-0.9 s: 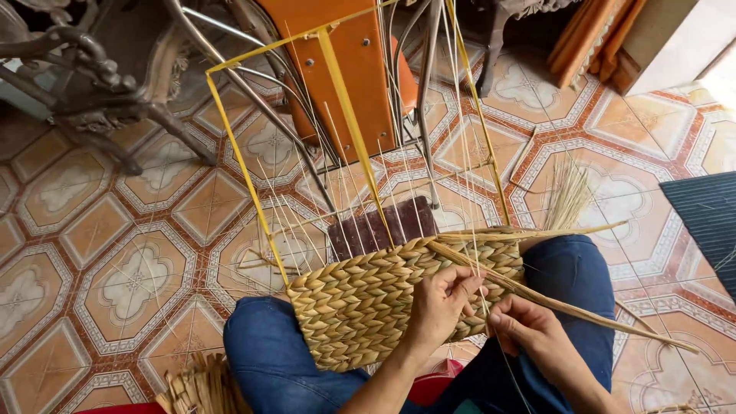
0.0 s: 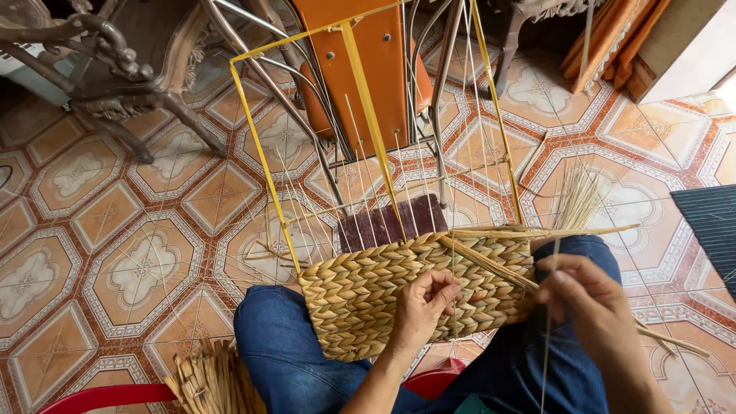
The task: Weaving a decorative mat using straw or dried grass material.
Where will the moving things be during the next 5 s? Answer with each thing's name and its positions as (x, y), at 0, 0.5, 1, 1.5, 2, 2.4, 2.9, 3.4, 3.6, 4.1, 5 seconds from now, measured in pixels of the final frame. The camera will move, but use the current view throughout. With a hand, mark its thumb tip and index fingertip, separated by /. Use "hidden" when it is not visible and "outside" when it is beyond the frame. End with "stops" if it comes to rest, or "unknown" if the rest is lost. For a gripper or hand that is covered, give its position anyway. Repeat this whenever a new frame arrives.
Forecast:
long thick straw strand: (523, 282) (523, 282) (523, 282) (523, 282) (523, 282) (523, 282) (523, 282) (508, 252) (557, 206) (498, 142) (562, 197)
tapered straw strand: (543, 232) (543, 232) (543, 232) (543, 232) (543, 232) (543, 232) (543, 232) (543, 232) (543, 232) (567, 232) (518, 243)
thin pale stick: (453, 219) (455, 219) (453, 219) (454, 210) (423, 194) (424, 186) (443, 197) (435, 176) (435, 175) (426, 167) (428, 191)
thin pale stick: (554, 265) (600, 304) hidden hidden hidden hidden hidden hidden hidden hidden hidden
left hand: (458, 287)/(457, 286) (458, 294)/(458, 292) (458, 292)/(457, 289) (476, 291)/(477, 286) (446, 245)/(457, 226) (431, 224)/(433, 210) (447, 214)/(444, 211) (453, 208)/(447, 208) (453, 216)/(455, 216) (453, 220)/(450, 215) (446, 212)/(444, 203)
right hand: (557, 277)/(543, 267) (609, 259)/(593, 249) (671, 260)/(661, 255) (567, 261)/(551, 248) (543, 152)/(537, 147) (446, 194)/(440, 185) (448, 195)/(445, 186) (476, 256)/(481, 251) (490, 216)/(493, 210) (470, 218)/(467, 209) (513, 221)/(527, 213)

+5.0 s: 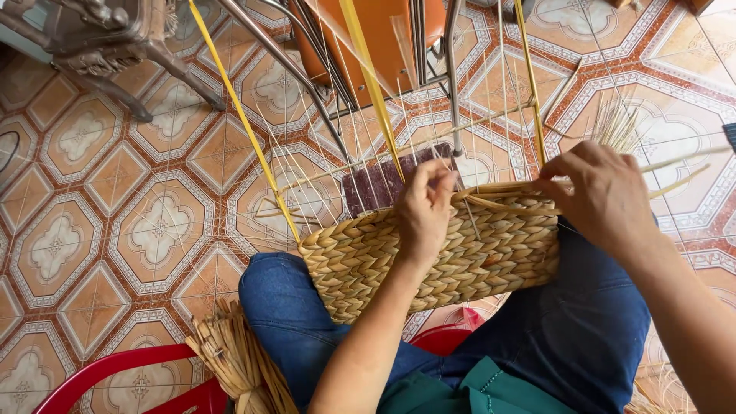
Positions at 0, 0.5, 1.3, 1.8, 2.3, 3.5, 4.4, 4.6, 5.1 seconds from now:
long thick straw strand: (609, 175) (629, 175) (549, 226) (557, 228) (595, 182) (606, 184) (573, 114) (577, 133) (637, 163)
tapered straw strand: (541, 210) (527, 190) (602, 104) (583, 182) (634, 182) stops
thin pale stick: (437, 155) (433, 129) stops
left hand: (458, 179)/(456, 168) (487, 188)/(488, 181) (486, 180)/(488, 176) (492, 178)/(492, 180) (487, 166)/(482, 165) (503, 174)/(505, 176) (515, 175)/(504, 178) (517, 175)/(512, 156) (524, 176)/(532, 172)
right hand: (536, 186)/(552, 176) (531, 189)/(532, 181) (532, 172)/(521, 177) (534, 180)/(542, 175) (541, 196)/(543, 186) (562, 185)/(576, 176) (538, 176)/(536, 164) (547, 144)/(542, 138) (547, 187)/(550, 165)

